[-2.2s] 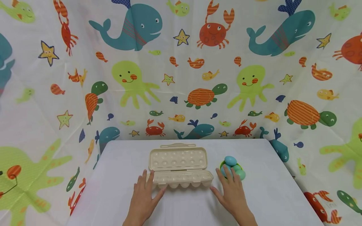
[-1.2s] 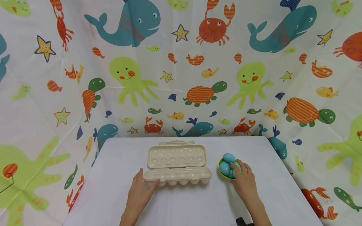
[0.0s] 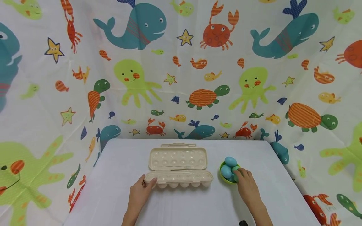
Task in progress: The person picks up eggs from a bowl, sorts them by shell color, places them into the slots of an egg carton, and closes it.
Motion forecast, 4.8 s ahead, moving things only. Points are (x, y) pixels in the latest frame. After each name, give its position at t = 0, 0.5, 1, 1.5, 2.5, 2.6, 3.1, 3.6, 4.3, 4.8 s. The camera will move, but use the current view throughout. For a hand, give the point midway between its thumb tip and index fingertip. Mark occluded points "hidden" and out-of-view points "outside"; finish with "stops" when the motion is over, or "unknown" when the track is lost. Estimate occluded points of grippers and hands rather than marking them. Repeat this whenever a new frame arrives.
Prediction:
green egg: (235, 169) (235, 169) (235, 169) (235, 169) (231, 170) (229, 170) (204, 164) (178, 163) (159, 168) (157, 170)
left hand: (145, 178) (146, 180) (149, 180) (151, 182) stops
right hand: (234, 178) (235, 178) (235, 179) (235, 178) (228, 173) (224, 171) (200, 165) (173, 163) (154, 168) (153, 171)

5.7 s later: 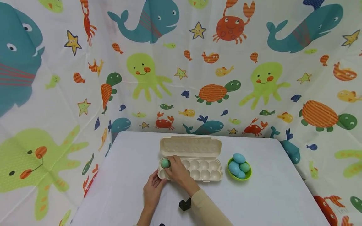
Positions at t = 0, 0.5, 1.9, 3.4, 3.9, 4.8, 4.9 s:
blue egg: (234, 168) (234, 168) (234, 168) (231, 166) (220, 165) (185, 165) (180, 166)
right hand: (162, 164) (170, 162) (226, 163) (228, 167) (216, 164) (179, 165) (175, 166)

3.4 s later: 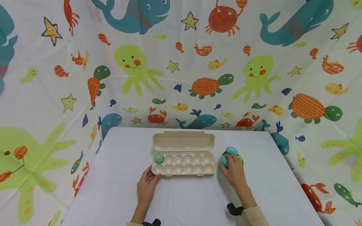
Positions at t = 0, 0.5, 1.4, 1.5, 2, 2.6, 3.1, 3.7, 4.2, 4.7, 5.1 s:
blue egg: (225, 160) (213, 159) (178, 161) (173, 162) (161, 164) (158, 168) stops
right hand: (221, 161) (209, 158) (173, 161) (169, 162) (157, 165) (154, 168) (154, 169) (155, 168) (163, 164) (178, 158) (195, 152)

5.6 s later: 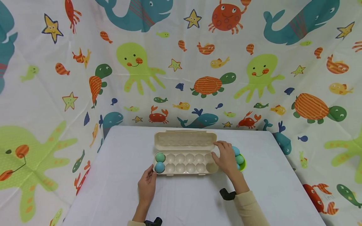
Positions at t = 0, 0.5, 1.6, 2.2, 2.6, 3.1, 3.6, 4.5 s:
blue egg: (235, 151) (235, 151) (232, 151) (231, 149) (223, 150) (208, 152) (190, 155) (171, 167)
right hand: (211, 148) (225, 146) (228, 150) (227, 149) (219, 149) (204, 151) (186, 155) (166, 166)

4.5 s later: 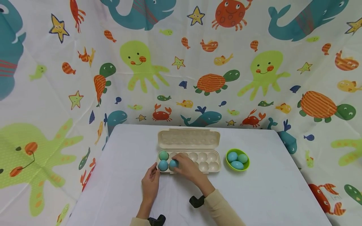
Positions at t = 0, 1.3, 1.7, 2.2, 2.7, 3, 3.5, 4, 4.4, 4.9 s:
right hand: (169, 164) (170, 166) (174, 164) (183, 159) (201, 155) (214, 153) (229, 154) (240, 158) stops

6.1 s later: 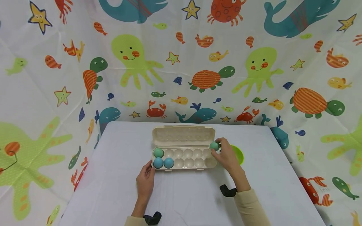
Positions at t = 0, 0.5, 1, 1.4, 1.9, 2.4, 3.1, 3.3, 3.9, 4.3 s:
green egg: (214, 146) (195, 147) (179, 148) (173, 149) (169, 153) stops
right hand: (212, 146) (191, 148) (175, 148) (169, 150) (166, 153) (165, 154) (167, 152) (172, 152) (195, 146) (211, 146)

